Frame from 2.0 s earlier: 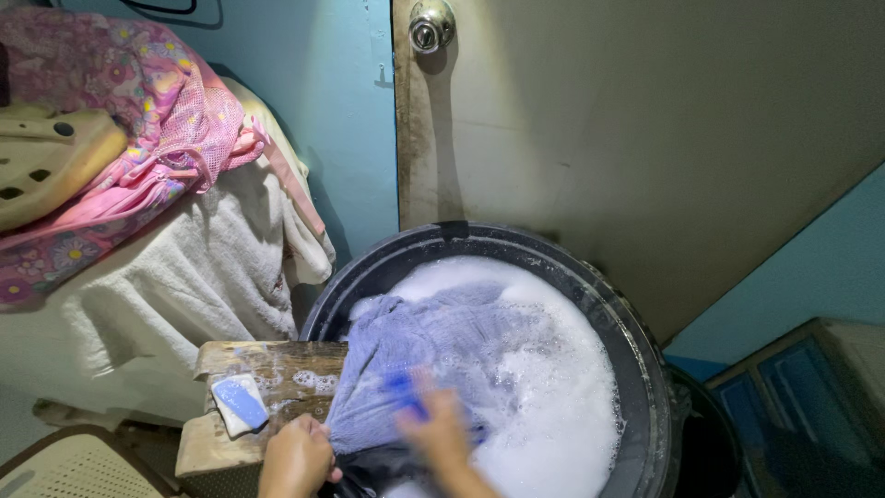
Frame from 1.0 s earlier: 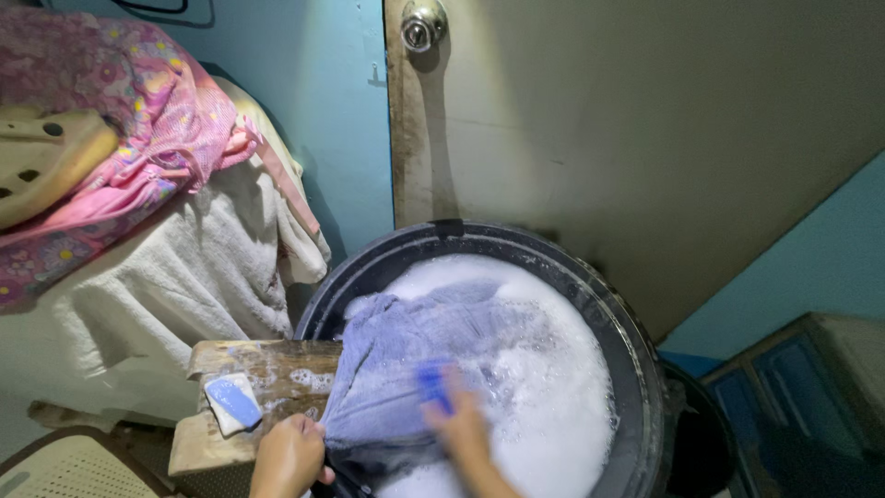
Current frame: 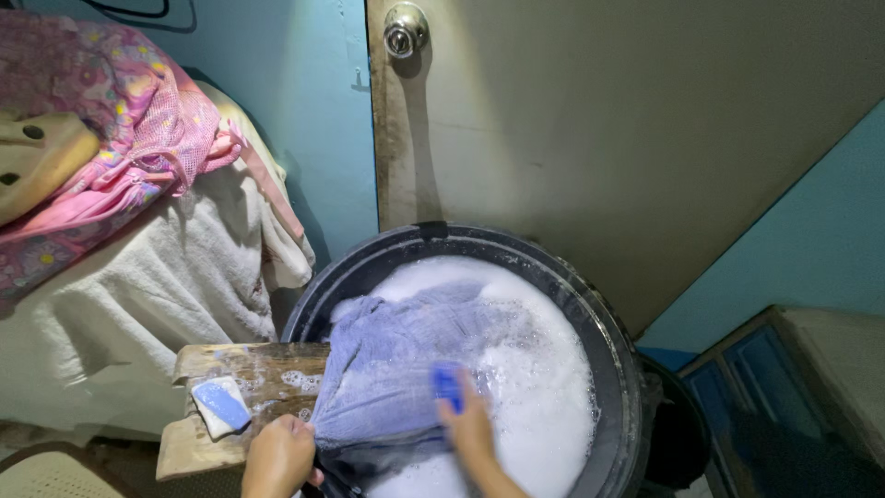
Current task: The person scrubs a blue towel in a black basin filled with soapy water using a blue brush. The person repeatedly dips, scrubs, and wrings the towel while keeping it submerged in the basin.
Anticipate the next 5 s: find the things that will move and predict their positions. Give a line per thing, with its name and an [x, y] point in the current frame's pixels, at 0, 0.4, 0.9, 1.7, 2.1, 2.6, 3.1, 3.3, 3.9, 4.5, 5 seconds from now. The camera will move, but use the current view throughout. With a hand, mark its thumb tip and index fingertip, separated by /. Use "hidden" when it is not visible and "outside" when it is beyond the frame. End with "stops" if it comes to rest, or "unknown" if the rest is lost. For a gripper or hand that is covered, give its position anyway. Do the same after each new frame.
blue scrub brush: [448, 389] [395, 404] [424, 396] [331, 425] [499, 393] [402, 390] [397, 383] [404, 395] [483, 400] [442, 384] [413, 384]
left hand: [310, 423]/[311, 440] [306, 420]/[310, 441] [306, 423]/[307, 442] [309, 420]/[311, 438] [332, 411]/[326, 413] [327, 426]/[323, 431] [321, 432]/[315, 436] [314, 434]/[309, 438] [315, 432]/[310, 435] [310, 428]/[307, 430] [310, 427]/[305, 430]
right hand: [438, 402]/[459, 367] [386, 427]/[406, 383] [410, 415]/[436, 372] [332, 471]/[346, 411] [498, 392]/[515, 375] [393, 407]/[421, 389] [393, 394]/[431, 367] [399, 411]/[418, 403] [460, 395]/[477, 404] [442, 395]/[457, 394] [401, 404]/[423, 400]

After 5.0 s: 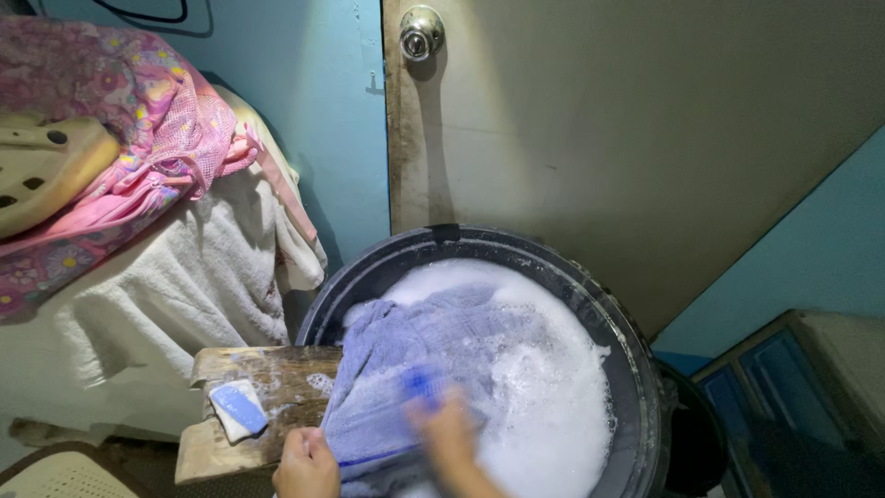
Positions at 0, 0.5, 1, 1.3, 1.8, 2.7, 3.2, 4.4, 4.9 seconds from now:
blue towel: [404, 367] [405, 364] [409, 369] [409, 374] [404, 375] [398, 371] [422, 363] [413, 361] [400, 359]
blue scrub brush: [422, 389] [395, 398] [385, 411] [493, 402] [451, 373] [421, 361] [516, 383] [380, 417] [357, 426]
left hand: [319, 431]/[314, 434] [315, 433]/[311, 436] [317, 434]/[312, 435] [314, 436]/[309, 437] [308, 448]/[301, 452] [309, 447]/[306, 451] [331, 417]/[323, 419] [334, 372]/[319, 389] [327, 384]/[306, 395]
right hand: [410, 409]/[432, 404] [422, 405]/[442, 401] [401, 418]/[426, 405] [471, 402]/[485, 405] [435, 373]/[452, 375] [410, 372]/[437, 365] [510, 380]/[524, 387] [367, 439]/[388, 389] [406, 401]/[437, 391]

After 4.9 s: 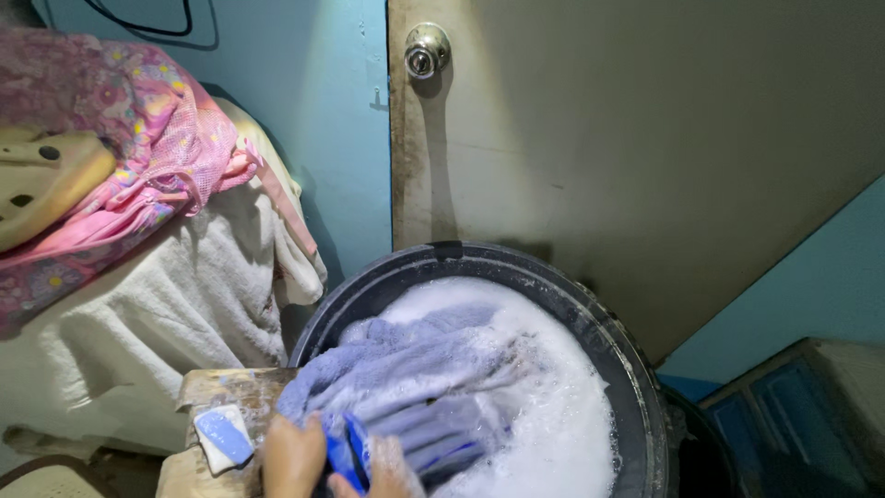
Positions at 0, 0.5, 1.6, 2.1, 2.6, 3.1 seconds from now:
blue scrub brush: [347, 454] [351, 459] [473, 417] [477, 417] [470, 395] [462, 383]
left hand: [316, 410]/[294, 421] [309, 408]/[288, 404] stops
right hand: [399, 428]/[432, 416] [374, 459]/[394, 443] [460, 422]/[475, 425] [465, 412]/[486, 411] [450, 391]/[461, 401] [442, 381]/[460, 381]

